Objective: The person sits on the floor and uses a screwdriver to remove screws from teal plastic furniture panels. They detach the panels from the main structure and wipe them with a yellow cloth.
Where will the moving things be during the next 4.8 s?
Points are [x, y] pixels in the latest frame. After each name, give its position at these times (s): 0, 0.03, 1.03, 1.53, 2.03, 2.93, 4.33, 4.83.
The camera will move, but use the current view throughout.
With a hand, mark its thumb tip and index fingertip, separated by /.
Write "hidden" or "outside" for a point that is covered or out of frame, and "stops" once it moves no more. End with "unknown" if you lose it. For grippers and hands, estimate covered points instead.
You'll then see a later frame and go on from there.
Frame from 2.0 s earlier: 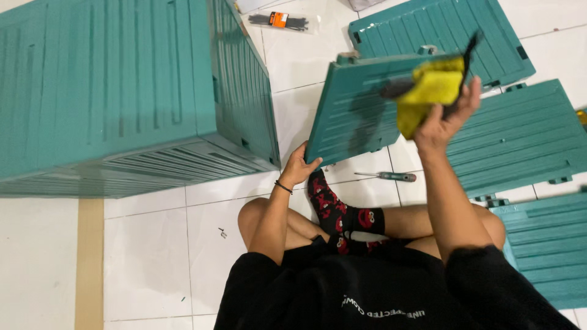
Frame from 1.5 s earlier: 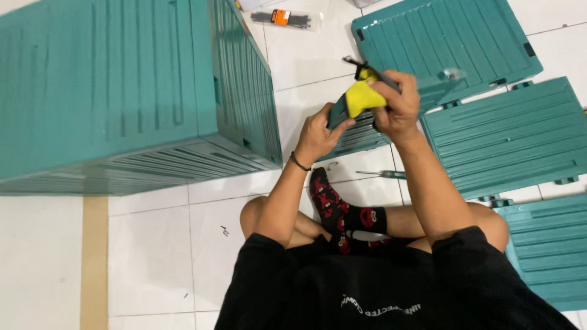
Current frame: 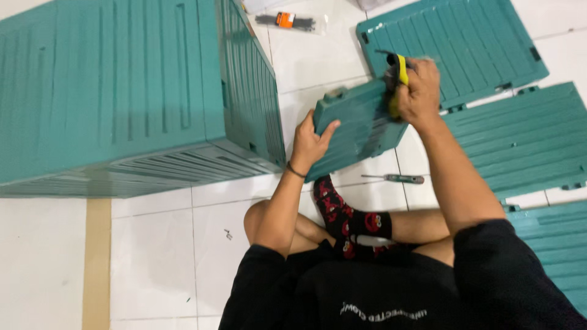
teal ribbed plastic panel: [358, 128] [359, 129] [371, 129] [374, 126] [383, 122] [390, 125] [398, 98] [375, 119]
yellow and grey cloth: [397, 78] [396, 72] [407, 81] [436, 90] [433, 86] [442, 98] [355, 96] [386, 95]
left hand: [339, 120]/[328, 112] [339, 120]/[328, 113] [342, 125]/[330, 119] [337, 131]/[329, 115] [343, 133]/[332, 124] [349, 130]/[332, 126] [355, 125]/[342, 116] [348, 117]/[337, 113]
right hand: [400, 81]/[389, 67] [400, 82]/[390, 67] [416, 94]/[410, 73] [440, 105]/[440, 92] [444, 103]/[444, 85] [451, 116]/[453, 100] [358, 115]/[350, 103] [378, 112]/[381, 98]

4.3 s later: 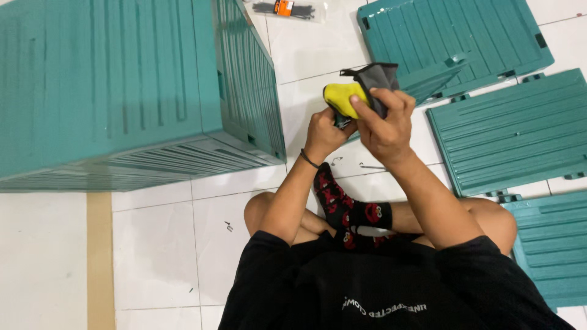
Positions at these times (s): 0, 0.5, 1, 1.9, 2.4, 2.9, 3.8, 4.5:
teal ribbed plastic panel: [404, 94] [380, 116] [377, 117] [374, 108] [362, 112] [369, 108] [367, 116] [360, 111]
yellow and grey cloth: [360, 92] [391, 91] [372, 84] [395, 68] [379, 94] [346, 79] [386, 97] [402, 78]
left hand: [359, 121]/[346, 112] [352, 113]/[341, 109] [358, 122]/[346, 117] [349, 112]/[340, 107] [343, 108]/[331, 104] [345, 112]/[333, 104] [344, 118]/[338, 105] [333, 112]/[326, 102]
right hand: [362, 111]/[354, 99] [383, 108]/[387, 94] [385, 84]/[381, 78] [402, 71]/[401, 63] [384, 100]/[385, 87] [346, 100]/[348, 79] [379, 110]/[382, 94] [397, 84]/[399, 67]

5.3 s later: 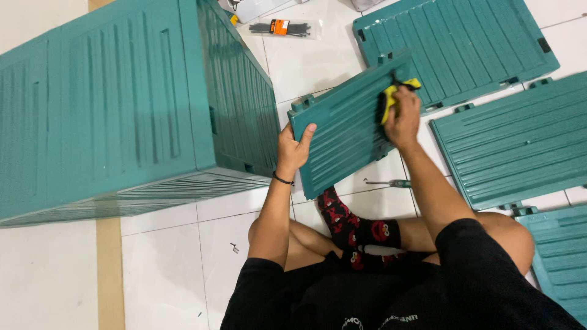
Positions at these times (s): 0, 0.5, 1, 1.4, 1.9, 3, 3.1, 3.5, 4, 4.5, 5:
teal ribbed plastic panel: [349, 126] [354, 119] [345, 124] [346, 124] [352, 127] [349, 130] [349, 127] [339, 137] [345, 135] [345, 136] [341, 140]
yellow and grey cloth: [393, 99] [330, 134] [371, 111] [351, 118] [389, 95] [356, 128] [329, 143] [365, 119] [329, 155] [323, 156] [375, 125]
left hand: [313, 124]/[311, 118] [305, 113]/[308, 109] [310, 116]/[313, 112] [302, 114]/[306, 110] [318, 122]/[319, 118] [303, 124]/[306, 122] [298, 123]/[303, 119] [294, 120]/[301, 119] [296, 116]/[303, 120] [296, 112]/[299, 120] [301, 118]/[306, 125]
right hand: [391, 109]/[391, 96] [329, 147]/[335, 124] [369, 120]/[373, 101] [353, 130]/[347, 110] [388, 104]/[394, 85] [355, 135]/[357, 109] [331, 154]/[325, 131] [363, 127]/[363, 101] [329, 165]/[322, 144] [332, 157]/[327, 139] [379, 125]/[381, 111]

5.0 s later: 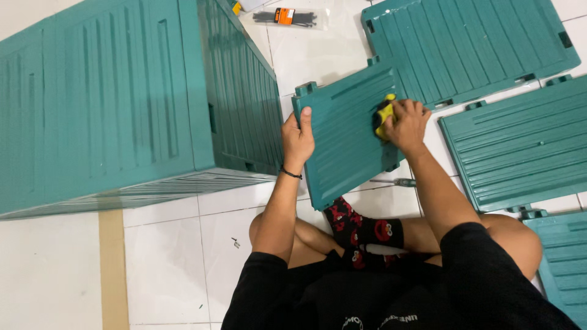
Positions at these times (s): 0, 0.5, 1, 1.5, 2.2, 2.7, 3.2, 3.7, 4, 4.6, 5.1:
teal ribbed plastic panel: [349, 133] [351, 125] [343, 143] [332, 139] [335, 132] [344, 126] [339, 129] [350, 131] [345, 132] [349, 125] [339, 129]
yellow and grey cloth: [384, 117] [319, 165] [389, 133] [382, 141] [377, 132] [327, 137] [356, 143] [344, 147] [382, 136] [356, 142] [385, 142]
left hand: [307, 109]/[312, 117] [296, 100]/[302, 107] [295, 96]/[300, 112] [300, 132]/[298, 121] [299, 124]/[296, 118] [295, 120]/[299, 116] [292, 122]/[296, 120] [299, 131]/[303, 131] [297, 136]/[302, 137] [300, 122]/[305, 126] [293, 122]/[300, 124]
right hand: [388, 118]/[391, 103] [322, 171]/[316, 153] [387, 136]/[385, 123] [375, 143]/[377, 130] [372, 134]/[377, 118] [332, 153]/[320, 130] [357, 155]/[350, 140] [347, 162]/[338, 150] [382, 143]/[378, 136] [354, 153]/[347, 140] [383, 152]/[388, 135]

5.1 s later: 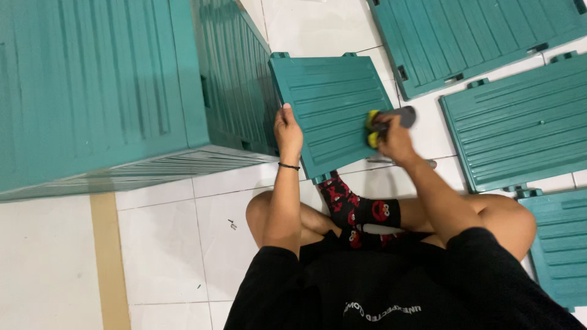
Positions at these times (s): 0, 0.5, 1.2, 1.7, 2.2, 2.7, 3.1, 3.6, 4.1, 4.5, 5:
teal ribbed plastic panel: [335, 112] [332, 105] [337, 104] [340, 93] [335, 92] [337, 100] [334, 98] [326, 104] [350, 118] [360, 122] [367, 125]
yellow and grey cloth: [382, 125] [366, 134] [393, 133] [354, 133] [379, 136] [342, 140] [373, 133] [385, 142] [422, 160] [440, 128] [458, 132]
left hand: [287, 104]/[293, 107] [293, 93]/[297, 98] [302, 105]/[301, 93] [321, 130]/[317, 111] [317, 131]/[314, 113] [310, 135]/[309, 124] [311, 132]/[311, 123] [301, 135]/[302, 125] [282, 130]/[288, 128] [284, 141]/[289, 139] [287, 152]/[290, 153]
right hand: [380, 135]/[385, 118] [369, 140]/[373, 120] [389, 138]/[395, 118] [358, 145]/[353, 128] [371, 142]/[372, 131] [343, 156]/[340, 141] [368, 152]/[368, 134] [383, 150]/[383, 150] [437, 140]/[426, 133] [431, 129]/[443, 108] [449, 127]/[455, 112]

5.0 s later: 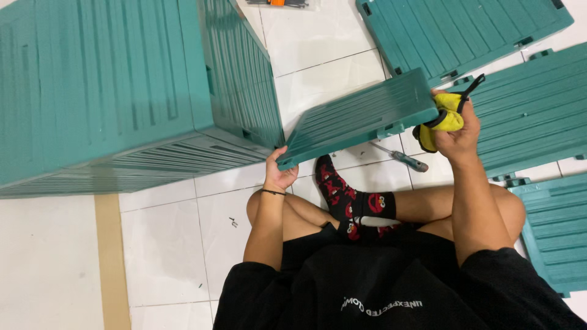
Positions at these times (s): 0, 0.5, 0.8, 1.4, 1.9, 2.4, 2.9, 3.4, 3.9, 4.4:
teal ribbed plastic panel: [360, 117] [373, 115] [383, 89] [369, 86] [385, 75] [373, 86] [363, 97] [429, 89] [372, 109] [387, 105]
yellow and grey cloth: [442, 117] [395, 141] [413, 109] [386, 68] [352, 102] [431, 54] [451, 60] [413, 74] [400, 95] [363, 108]
left hand: [284, 148]/[287, 149] [329, 165]/[306, 129] [330, 123]/[337, 101] [324, 126]/[328, 105] [337, 123]/[335, 111] [317, 124]/[322, 108] [298, 125]/[290, 100] [361, 104]/[357, 79] [314, 130]/[308, 123] [318, 127]/[313, 122]
right hand: [433, 113]/[438, 99] [384, 136]/[407, 133] [412, 107]/[425, 79] [372, 80]/[371, 59] [338, 127]/[331, 108] [458, 35]/[444, 31] [475, 44]/[449, 49] [417, 65]/[413, 59] [386, 90]/[391, 88] [361, 106]/[363, 99]

